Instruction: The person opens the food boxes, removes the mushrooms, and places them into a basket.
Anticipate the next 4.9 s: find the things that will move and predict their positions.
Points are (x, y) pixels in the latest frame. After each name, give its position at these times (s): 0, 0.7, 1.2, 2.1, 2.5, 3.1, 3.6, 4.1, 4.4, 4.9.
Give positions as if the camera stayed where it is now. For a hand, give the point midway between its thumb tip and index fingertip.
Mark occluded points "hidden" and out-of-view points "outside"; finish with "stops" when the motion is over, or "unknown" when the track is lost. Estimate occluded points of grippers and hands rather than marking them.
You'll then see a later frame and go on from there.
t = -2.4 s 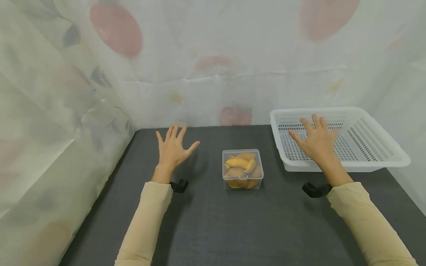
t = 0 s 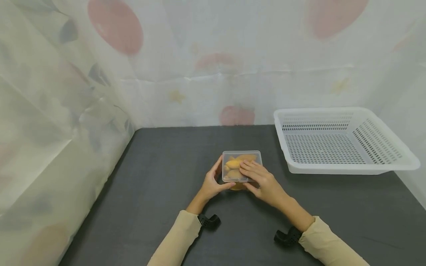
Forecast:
right hand: (238, 178) (237, 178) (237, 178) (237, 179) (236, 179) (237, 179) (236, 173) (239, 166) (247, 168) (257, 177)

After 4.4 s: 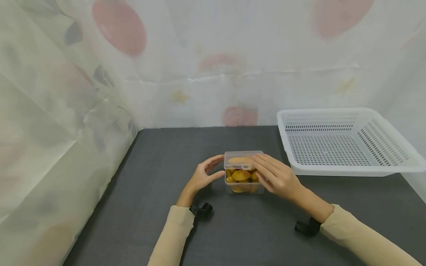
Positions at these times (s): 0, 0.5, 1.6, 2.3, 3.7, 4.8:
right hand: (249, 169) (260, 178) (256, 154) (253, 140) (253, 129) (250, 161)

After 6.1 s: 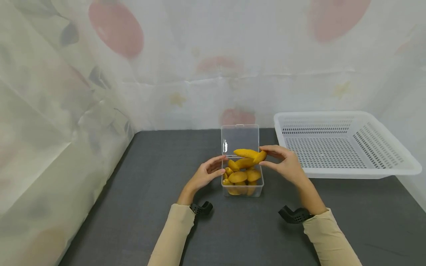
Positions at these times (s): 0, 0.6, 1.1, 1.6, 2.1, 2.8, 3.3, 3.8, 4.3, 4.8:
yellow mushroom: (252, 154) (277, 142) (287, 140) (303, 142) (294, 141) stops
right hand: (257, 158) (283, 145) (292, 143) (308, 145) (293, 155) (265, 164) (249, 167) (238, 172) (234, 176) (234, 179)

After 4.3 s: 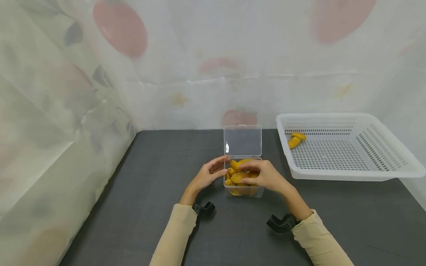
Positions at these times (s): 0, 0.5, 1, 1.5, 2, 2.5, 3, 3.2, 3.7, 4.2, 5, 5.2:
yellow mushroom: (240, 180) (241, 180) (241, 180) (243, 176) (247, 169) (260, 159) (283, 151) (290, 150) (305, 148) (308, 149) stops
right hand: (236, 176) (236, 179) (237, 178) (239, 171) (245, 162) (262, 152) (287, 145) (294, 143) (309, 141) (305, 149) (284, 159) (279, 162)

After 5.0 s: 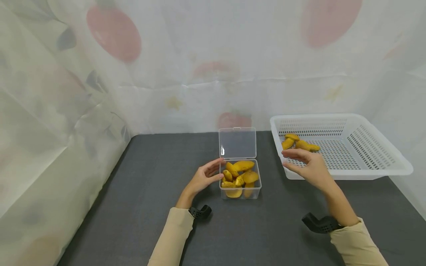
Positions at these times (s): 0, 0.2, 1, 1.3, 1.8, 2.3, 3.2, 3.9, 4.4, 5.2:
yellow mushroom: (250, 182) (250, 182) (250, 182) (250, 182) (250, 182) (250, 182) (248, 176) (249, 170) (263, 159) (291, 147)
right hand: (279, 160) (274, 163) (255, 174) (250, 176) (247, 178) (246, 180) (249, 168) (253, 160) (268, 152) (298, 142)

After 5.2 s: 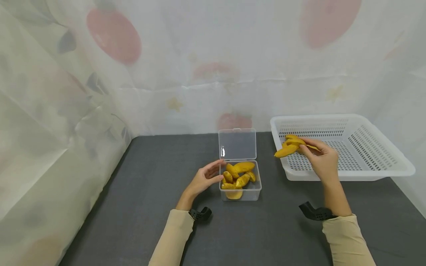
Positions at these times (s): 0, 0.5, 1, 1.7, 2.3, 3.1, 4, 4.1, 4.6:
yellow mushroom: (290, 149) (304, 149) (328, 156) stops
right hand: (298, 143) (311, 141) (307, 143) (276, 153) (254, 162) (233, 168) (228, 172) stops

